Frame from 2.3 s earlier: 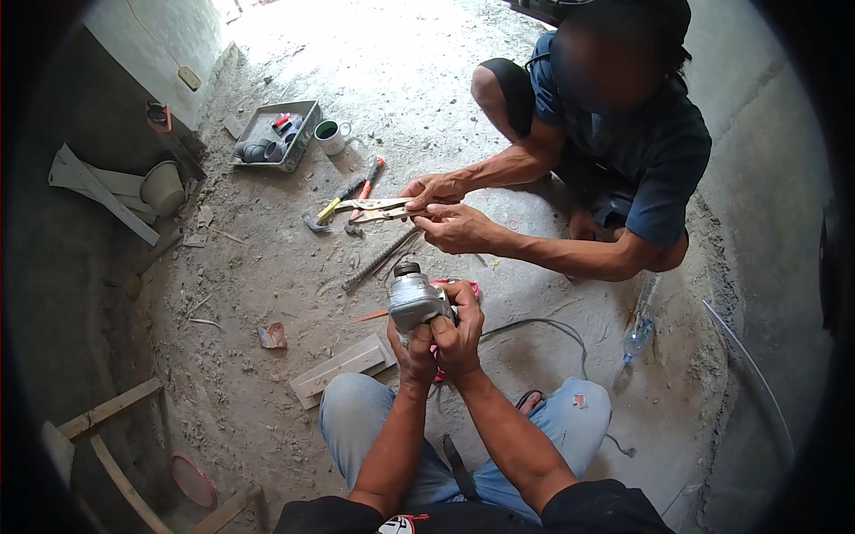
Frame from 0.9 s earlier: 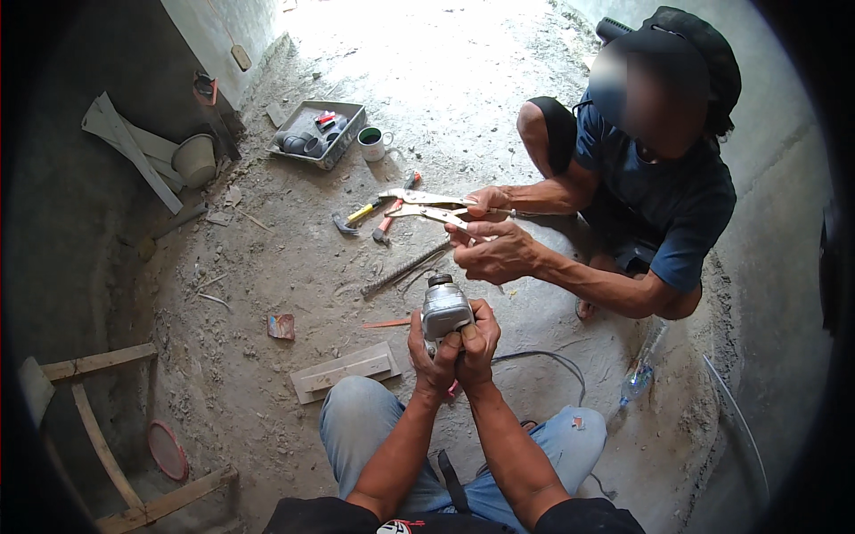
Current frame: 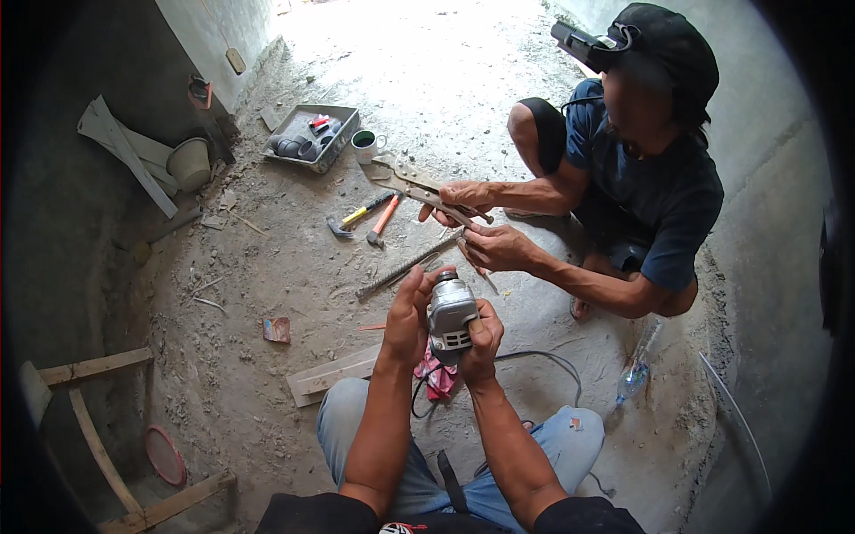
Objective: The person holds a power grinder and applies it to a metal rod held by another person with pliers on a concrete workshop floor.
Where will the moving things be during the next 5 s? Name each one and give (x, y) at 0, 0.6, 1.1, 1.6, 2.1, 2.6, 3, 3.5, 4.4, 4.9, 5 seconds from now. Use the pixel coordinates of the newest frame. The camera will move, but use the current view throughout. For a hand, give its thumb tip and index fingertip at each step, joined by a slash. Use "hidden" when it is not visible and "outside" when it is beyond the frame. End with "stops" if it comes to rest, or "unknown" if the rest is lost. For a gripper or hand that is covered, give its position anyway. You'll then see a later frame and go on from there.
silver-headed angle grinder: (452, 312) (449, 317) (450, 318) (456, 314) (451, 307) (441, 305) (434, 303) (435, 300) (436, 305) (422, 308) (419, 307)
left hand: (405, 270)/(451, 276) (424, 274)/(448, 281) (428, 274)/(448, 283) (409, 277)/(453, 277) (449, 328)/(440, 299) (436, 319)/(435, 296) (426, 318)/(426, 296) (430, 318)/(426, 297) (425, 320)/(429, 299) (404, 325)/(421, 299) (398, 326)/(418, 300)
right hand: (471, 321)/(458, 311) (467, 325)/(457, 311) (469, 326)/(461, 312) (472, 321)/(460, 309) (470, 312)/(460, 304) (460, 315)/(450, 293) (448, 314)/(444, 292) (454, 309)/(438, 290) (453, 316)/(446, 292) (438, 323)/(438, 296) (433, 326)/(439, 295)

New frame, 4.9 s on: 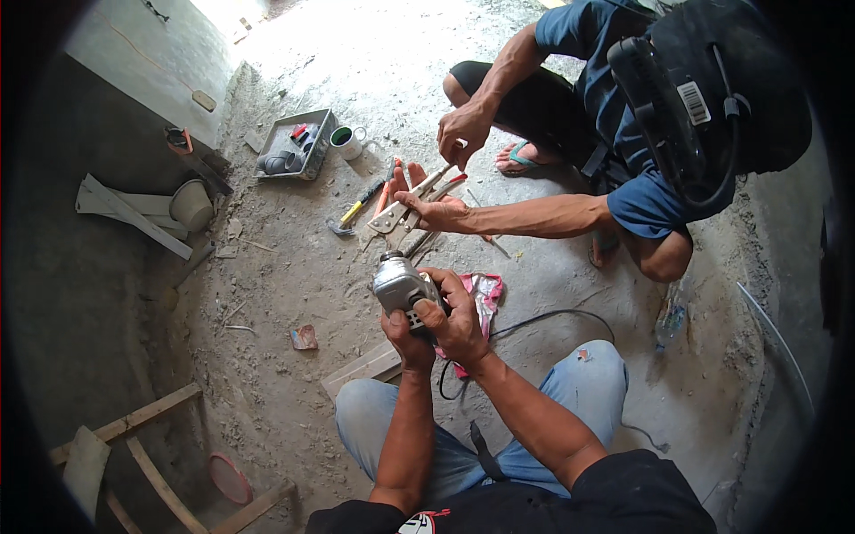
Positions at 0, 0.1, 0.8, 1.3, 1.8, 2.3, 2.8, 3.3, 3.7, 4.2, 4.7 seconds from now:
silver-headed angle grinder: (406, 292) (403, 293) (397, 300) (409, 296) (415, 294) (423, 287) (433, 277) stops
left hand: (391, 313)/(410, 282) (386, 315)/(407, 284) (379, 325)/(401, 288) (396, 318)/(408, 286) (405, 313)/(413, 282) (420, 307)/(419, 283) (433, 297)/(429, 290) (434, 296)/(429, 285) (437, 296)/(429, 285) (433, 298)/(430, 294) (429, 300)/(428, 294)
right hand: (418, 307)/(421, 277) (411, 311)/(419, 276) (409, 318)/(417, 280) (420, 312)/(421, 280) (428, 305)/(425, 276) (439, 291)/(429, 272) (454, 279)/(433, 279) (446, 288)/(436, 274) (448, 289)/(434, 275) (439, 290)/(432, 283) (438, 294)/(431, 276)

